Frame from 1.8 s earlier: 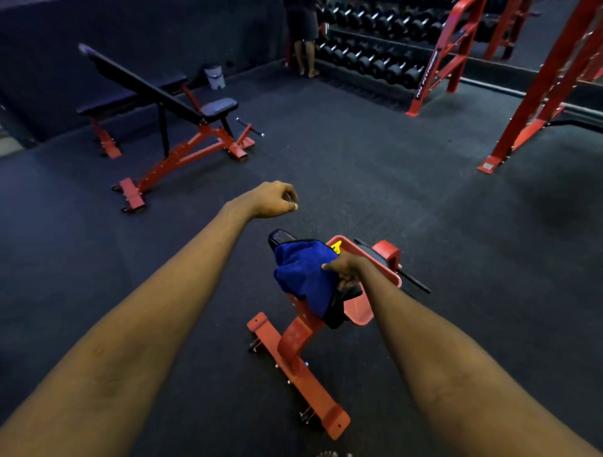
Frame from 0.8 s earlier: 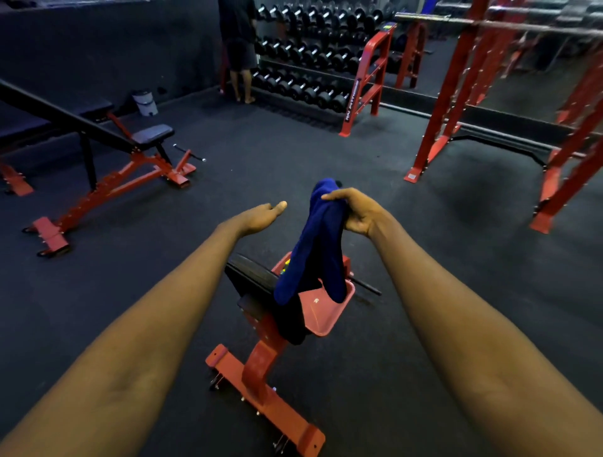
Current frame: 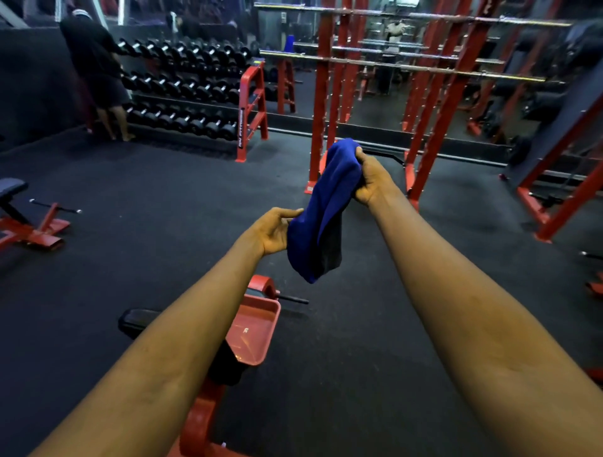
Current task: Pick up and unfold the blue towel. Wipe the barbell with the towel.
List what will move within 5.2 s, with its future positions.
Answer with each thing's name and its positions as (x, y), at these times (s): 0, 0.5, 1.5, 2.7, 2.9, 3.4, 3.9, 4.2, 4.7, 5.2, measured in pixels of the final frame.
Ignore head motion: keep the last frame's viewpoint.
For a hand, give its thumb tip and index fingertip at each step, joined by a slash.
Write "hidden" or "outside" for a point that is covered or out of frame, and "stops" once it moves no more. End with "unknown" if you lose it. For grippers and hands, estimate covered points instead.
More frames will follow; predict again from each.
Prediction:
blue and dark gray towel: (323, 212) (352, 221) (390, 222) (411, 193) (407, 171) (405, 187) (419, 187) (425, 165) (422, 107) (437, 85)
left hand: (305, 214)/(312, 220) (310, 167)/(320, 169) (348, 151)/(342, 161) (388, 204)/(390, 191) (380, 182)/(384, 180) (393, 179)/(390, 169) (394, 177)/(400, 160) (372, 146)/(375, 142) (365, 99)/(364, 87) (390, 86)/(389, 77)
right hand: (355, 148)/(336, 156) (417, 193)/(411, 194) (440, 177)/(442, 179) (422, 138)/(432, 132) (423, 148)/(433, 136) (409, 196)/(405, 182) (413, 188)/(412, 174) (418, 162)/(430, 155) (417, 102)/(431, 96) (432, 83)/(447, 79)

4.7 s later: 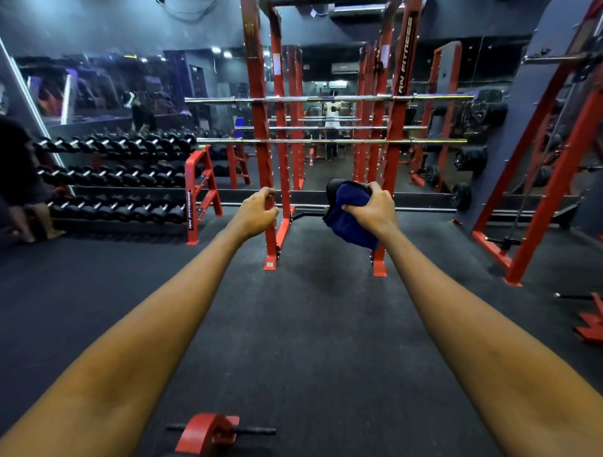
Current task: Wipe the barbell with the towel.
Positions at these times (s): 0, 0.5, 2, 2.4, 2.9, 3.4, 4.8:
blue and dark gray towel: (350, 215) (367, 176) (430, 135) (435, 135) (437, 129) (428, 136) (438, 138)
left hand: (278, 207)/(276, 191) (317, 176)/(315, 166) (402, 129)/(403, 124) (409, 130)/(410, 126) (415, 136)/(414, 136) stops
right hand: (345, 204)/(361, 194) (363, 169)/(378, 162) (430, 131)/(437, 126) (433, 131)/(440, 128) (438, 130)/(440, 126) (423, 143)/(426, 137) (432, 137)/(436, 136)

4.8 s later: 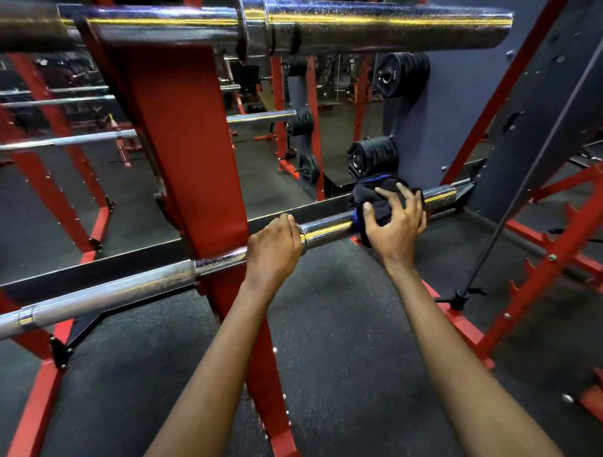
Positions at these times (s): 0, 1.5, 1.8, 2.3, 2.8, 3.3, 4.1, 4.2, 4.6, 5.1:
blue and dark gray towel: (384, 207) (392, 205) (374, 207) (384, 201) (409, 193) (449, 199) (415, 226) (425, 223) (426, 199) (404, 199)
left hand: (290, 216)/(289, 234) (313, 214)/(303, 234) (313, 214)/(304, 234) (347, 208)/(333, 224) (364, 200)/(344, 223) (361, 200)/(345, 227) (358, 202)/(345, 227) (358, 202)/(345, 227) (361, 200)/(351, 223) (341, 206)/(332, 226)
right hand: (363, 208)/(372, 194) (374, 210)/(386, 194) (361, 222)/(368, 200) (370, 208)/(374, 193) (397, 201)/(404, 187) (448, 198)/(461, 199) (421, 209)/(414, 203) (430, 213)/(429, 211) (411, 209)/(424, 188) (390, 214)/(394, 189)

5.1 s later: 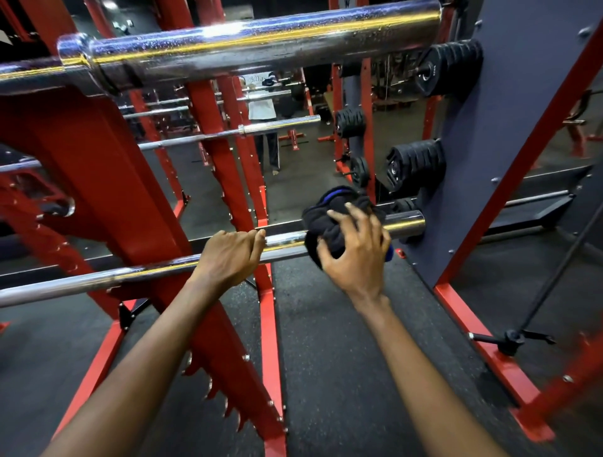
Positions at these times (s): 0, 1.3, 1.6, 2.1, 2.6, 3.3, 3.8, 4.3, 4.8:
blue and dark gray towel: (344, 226) (222, 251) (218, 247) (235, 273) (229, 285) (201, 258) (162, 266) (148, 268) (161, 269)
left hand: (262, 229)/(253, 249) (171, 260)/(168, 270) (177, 251)/(172, 261) (173, 251)/(172, 261) (160, 251)/(158, 262) (112, 272)/(123, 268) (86, 262)/(87, 289) (86, 264)/(84, 289) (77, 265)/(81, 282)
right hand: (324, 241)/(335, 214) (203, 273)/(208, 245) (194, 255)/(205, 231) (230, 272)/(254, 269) (243, 274)/(243, 274) (176, 270)/(185, 247) (140, 278)/(155, 253) (140, 284)/(141, 257) (150, 269)/(162, 250)

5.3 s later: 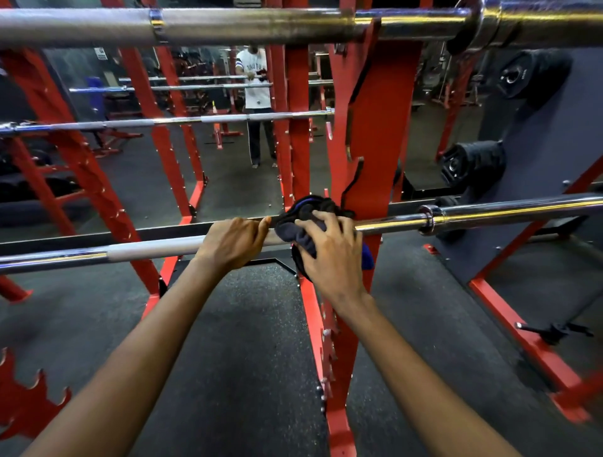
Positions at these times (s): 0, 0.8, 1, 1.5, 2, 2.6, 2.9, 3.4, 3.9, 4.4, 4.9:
blue and dark gray towel: (318, 232) (303, 229) (289, 229) (283, 241) (279, 252) (258, 248) (226, 239) (217, 239) (198, 238) (149, 244) (142, 244)
left hand: (269, 216)/(261, 230) (225, 222)/(212, 241) (222, 220)/(213, 238) (208, 239)/(195, 241) (197, 252)/(201, 226) (163, 263)/(164, 231) (168, 264)/(162, 233) (138, 258)/(140, 236) (137, 259)/(139, 238) (100, 258)/(107, 235) (62, 263)/(69, 230)
right hand: (299, 246)/(300, 223) (275, 232)/(290, 216) (273, 238)/(287, 218) (281, 243)/(318, 241) (281, 242)/(291, 241) (248, 241)/(277, 221) (199, 241)/(214, 208) (189, 236)/(204, 210) (176, 240)/(194, 221) (135, 246)/(148, 221) (126, 234)/(139, 209)

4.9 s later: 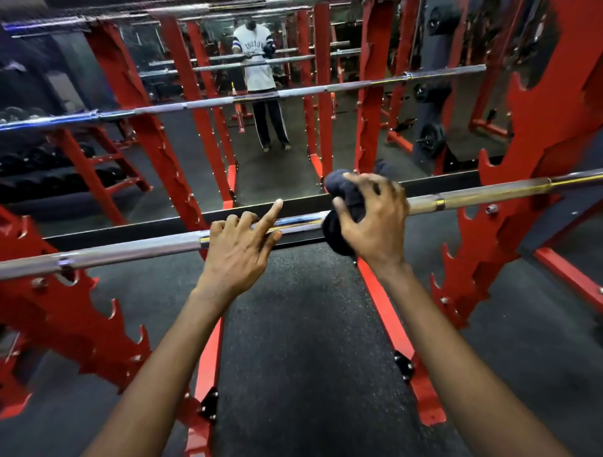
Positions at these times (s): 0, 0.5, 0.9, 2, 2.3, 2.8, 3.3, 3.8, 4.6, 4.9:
blue and dark gray towel: (356, 209) (355, 213) (353, 228) (328, 218) (323, 215) (284, 220) (258, 220) (273, 220) (254, 252) (235, 238)
left hand: (277, 232)/(276, 200) (273, 231)/(273, 205) (275, 230)/(274, 208) (252, 226)/(250, 216) (236, 231)/(233, 218) (223, 237)/(225, 215) (202, 243)/(199, 219) (172, 249)/(172, 230) (159, 251)/(167, 229) (147, 250)/(159, 225)
right hand: (340, 199)/(350, 174) (332, 224)/(363, 204) (355, 231)/(374, 226) (300, 217)/(322, 194) (319, 208)/(338, 174) (275, 225)/(279, 195) (244, 224)/(254, 197) (256, 223)/(269, 197) (252, 255)/(274, 245) (195, 234)/(207, 233)

